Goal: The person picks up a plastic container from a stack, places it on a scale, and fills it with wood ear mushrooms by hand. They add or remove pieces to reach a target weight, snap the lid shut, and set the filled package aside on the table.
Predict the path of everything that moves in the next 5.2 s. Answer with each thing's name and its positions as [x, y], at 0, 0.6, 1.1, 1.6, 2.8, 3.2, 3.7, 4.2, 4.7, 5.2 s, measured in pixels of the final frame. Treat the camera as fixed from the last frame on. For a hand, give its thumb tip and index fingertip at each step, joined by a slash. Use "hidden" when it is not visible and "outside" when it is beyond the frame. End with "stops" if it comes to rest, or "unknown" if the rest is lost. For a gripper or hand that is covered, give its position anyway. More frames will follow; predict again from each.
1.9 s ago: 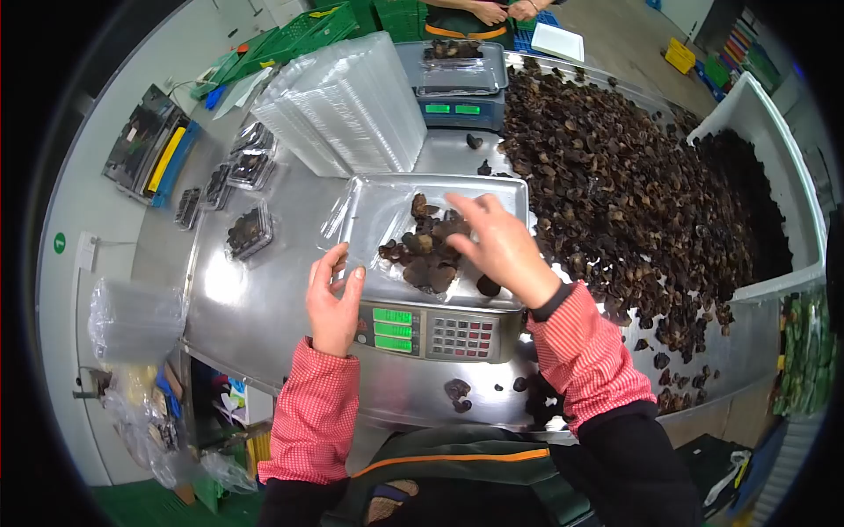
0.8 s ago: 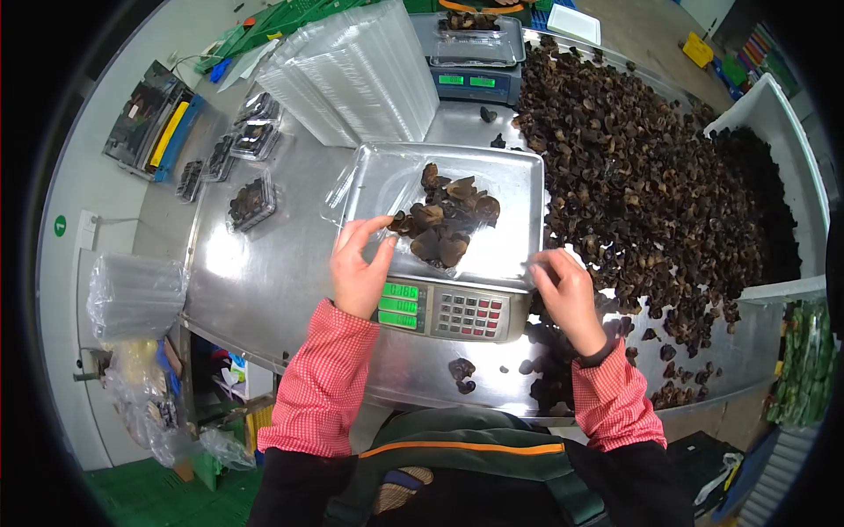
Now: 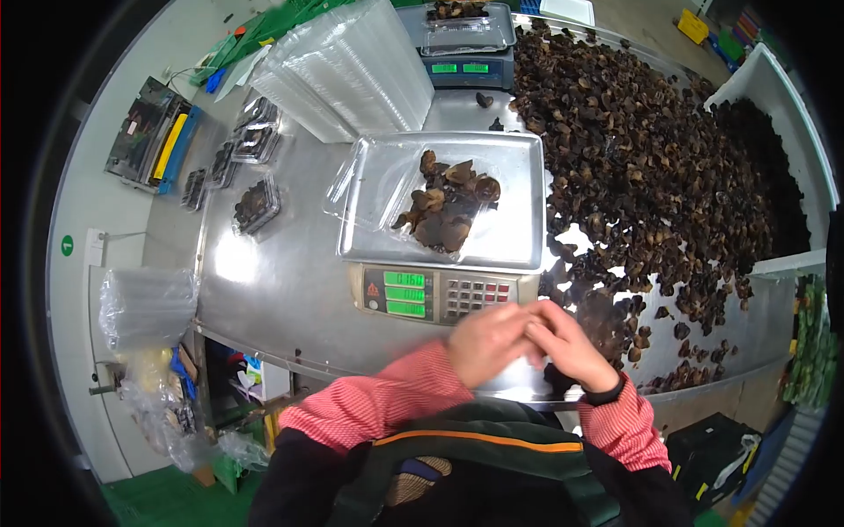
clear plastic clamshell container: [419, 202] [420, 201] [418, 202] [410, 202] [359, 231] [233, 193] [227, 173] stops
clear plastic clamshell container: hidden hidden hidden hidden hidden hidden [321, 60] [410, 205] stops
left hand: [535, 346]/[539, 323] [332, 222]/[347, 227] [324, 209]/[337, 222] [306, 204]/[346, 192] [286, 240]/[300, 227] [215, 219]/[236, 221] [300, 253]/[327, 236] [511, 309]/[521, 295] [579, 305]/[580, 292] [585, 312]/[588, 300]
right hand: [528, 323]/[518, 317] [593, 364]/[603, 365] [491, 302]/[494, 304] [477, 181]/[480, 168] [386, 184]/[382, 181] [321, 60]/[329, 49] [331, 104]/[332, 94] [585, 230]/[611, 197] [608, 229]/[617, 195] [622, 236]/[624, 232]

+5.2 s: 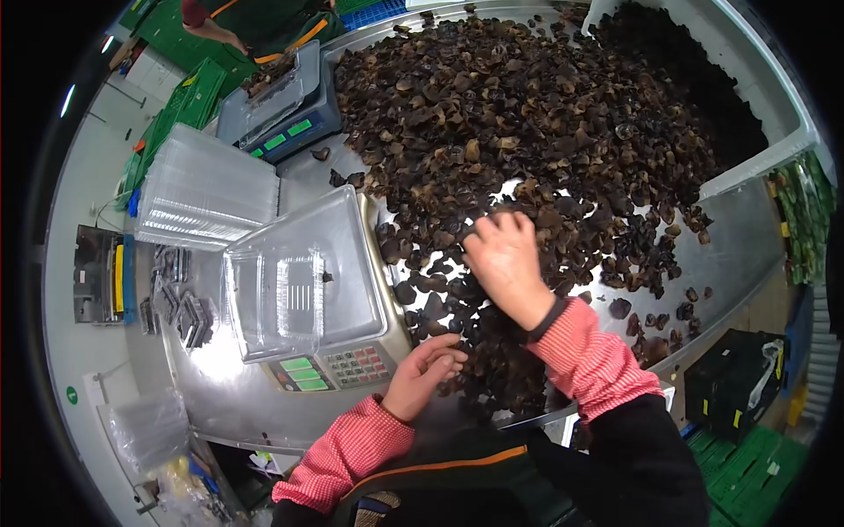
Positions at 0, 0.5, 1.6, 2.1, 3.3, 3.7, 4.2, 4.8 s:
handful of wood ear mushrooms: hidden hidden [508, 283] [511, 269] [268, 302] stops
left hand: [447, 357]/[456, 338] [431, 369]/[441, 351] [466, 330]/[465, 302] [486, 294]/[498, 237] [272, 330]/[240, 290] [247, 340]/[226, 317] [236, 351]/[230, 335] [196, 341]/[213, 325]
right hand: [474, 252]/[475, 246] [518, 315]/[528, 311] [518, 322]/[535, 273] [521, 301]/[534, 251] [292, 306]/[263, 270] [309, 267]/[309, 259] [298, 297]/[292, 283] [325, 261]/[335, 239]

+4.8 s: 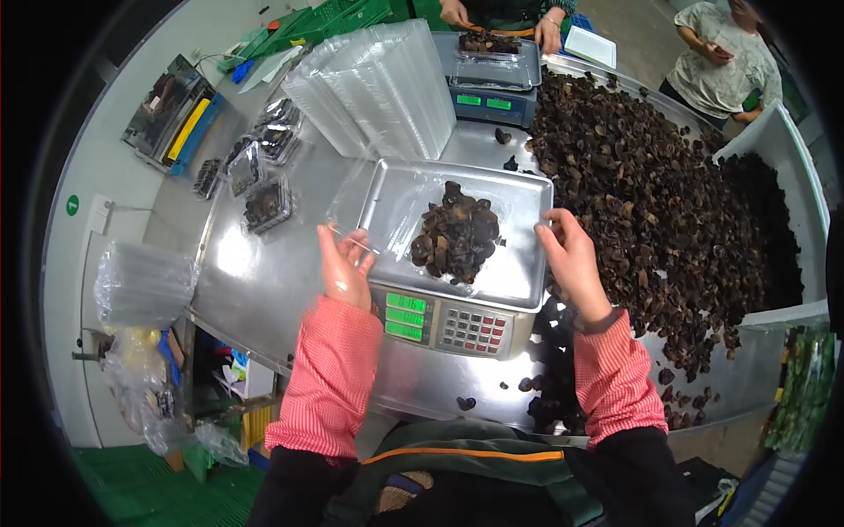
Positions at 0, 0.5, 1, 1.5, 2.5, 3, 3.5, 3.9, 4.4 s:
clear plastic clamshell container: [422, 228] [452, 224] [452, 227] [433, 230] [305, 154] stops
clear plastic clamshell container: hidden hidden hidden hidden [370, 60] [417, 222] [404, 227] stops
handful of wood ear mushrooms: [456, 233] [450, 221] [450, 224] [431, 229] [302, 150] stops
handful of wood ear mushrooms: hidden hidden hidden hidden hidden hidden [592, 381] [584, 361] [578, 320]
left hand: [328, 222]/[341, 218] [430, 280]/[401, 243] [360, 241]/[342, 221] [385, 235]/[382, 236] [336, 269]/[345, 260] [434, 323]/[443, 313] [537, 384]/[579, 350] [555, 361]/[592, 327] [559, 328]/[587, 281]
right hand: [538, 228]/[547, 217] [510, 215]/[509, 218] [546, 241]/[548, 232] [465, 204]/[483, 189] [369, 79]/[375, 67] [438, 268]/[443, 245] [588, 426]/[627, 386] [574, 389]/[612, 355] [580, 343]/[600, 297]

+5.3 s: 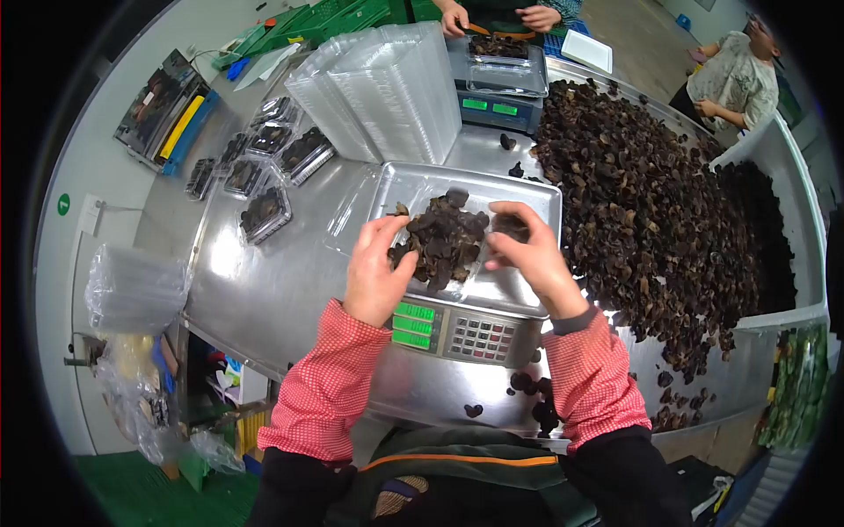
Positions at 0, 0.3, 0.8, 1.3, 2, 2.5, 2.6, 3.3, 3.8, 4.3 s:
clear plastic clamshell container: [411, 233] [411, 233] [407, 235] [438, 240] [413, 248] [219, 203] [188, 187] [179, 199] hidden hidden
clear plastic clamshell container: hidden hidden hidden hidden hidden hidden [340, 56] [349, 75] [443, 236] [443, 236]
handful of wood ear mushrooms: [443, 240] [440, 239] [440, 239] [440, 239] [408, 245] [222, 201] [189, 186] [179, 199] hidden hidden
left hand: [408, 255]/[404, 218] [373, 265]/[365, 241] [326, 247]/[338, 249] [409, 274]/[400, 251] [371, 291]/[341, 272] [228, 231]/[248, 235] [274, 242]/[288, 238] [376, 308]/[388, 294] [507, 350]/[515, 337] [578, 347]/[578, 335]
right hand: [491, 238]/[490, 210] [559, 276]/[556, 249] [581, 318]/[596, 285] [517, 198]/[514, 197] [487, 230]/[479, 220] [359, 136]/[366, 120] [355, 96]/[361, 80] [388, 124]/[386, 120] [581, 253]/[604, 230] [591, 311]/[605, 277]

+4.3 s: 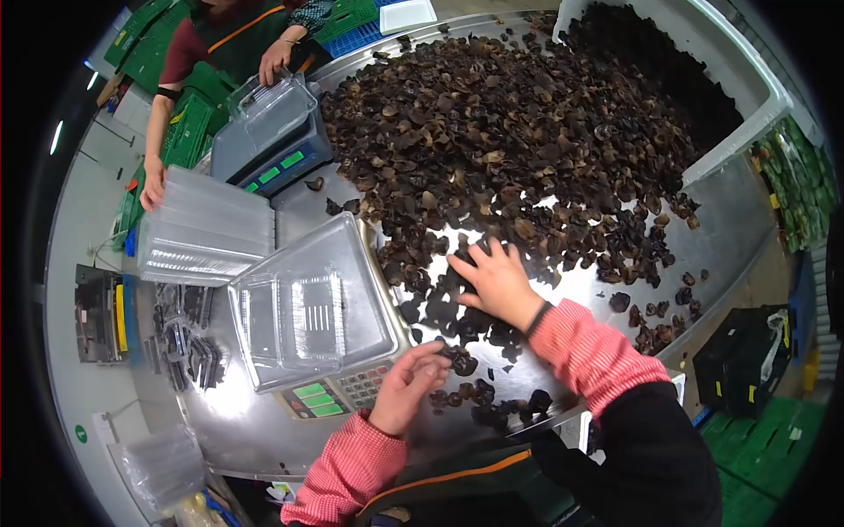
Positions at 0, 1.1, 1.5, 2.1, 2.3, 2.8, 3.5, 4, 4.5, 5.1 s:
handful of wood ear mushrooms: hidden [474, 282] [307, 311] [302, 323] stops
left hand: [433, 365]/[439, 346] [470, 308]/[456, 259] [310, 345]/[277, 298] [265, 376]/[249, 356] [271, 381]/[259, 362] [273, 388]/[263, 371] [248, 389]/[246, 376] [259, 386]/[258, 373] [264, 384]/[263, 371] [247, 389]/[253, 374]
right hand: [463, 299]/[453, 257] [481, 299]/[471, 251] [312, 326]/[283, 281] [430, 342]/[416, 313] [438, 339]/[437, 338] [300, 330]/[281, 312] [358, 306]/[353, 283] [325, 287]/[329, 260] [437, 339]/[436, 331] [325, 298]/[323, 284]

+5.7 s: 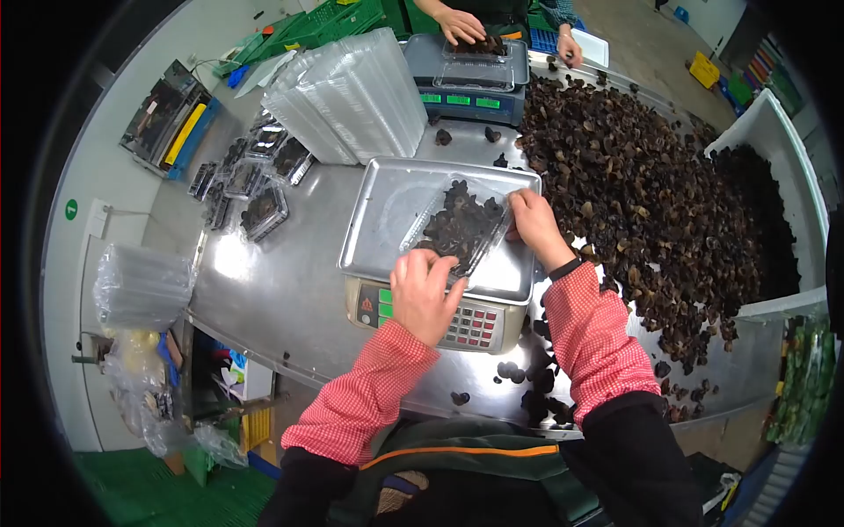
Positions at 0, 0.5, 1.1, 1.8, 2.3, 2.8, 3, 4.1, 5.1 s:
clear plastic clamshell container: [459, 229] [449, 223] [429, 236] [195, 183] [174, 223] hidden hidden hidden hidden
clear plastic clamshell container: hidden hidden hidden hidden [358, 59] [432, 232] stops
handful of wood ear mushrooms: [460, 227] [449, 222] [430, 236] [193, 181] [174, 223] hidden hidden hidden hidden
handful of wood ear mushrooms: hidden hidden hidden hidden hidden hidden hidden [622, 311] [612, 295]
left hand: [452, 281]/[451, 253] [413, 266]/[381, 240] [407, 245]/[395, 248] [275, 216]/[281, 211] [319, 269]/[333, 257] [462, 344]/[474, 328] [508, 352]/[518, 339] [587, 317]/[589, 282] [607, 315]/[609, 274]
right hand: [512, 193]/[513, 202] [528, 214]/[528, 212] [484, 203]/[488, 198] [345, 80]/[350, 77] [365, 107]/[365, 108] [506, 297]/[525, 254] [618, 271]/[642, 239] [660, 313]/[686, 275] [612, 305]/[623, 274]

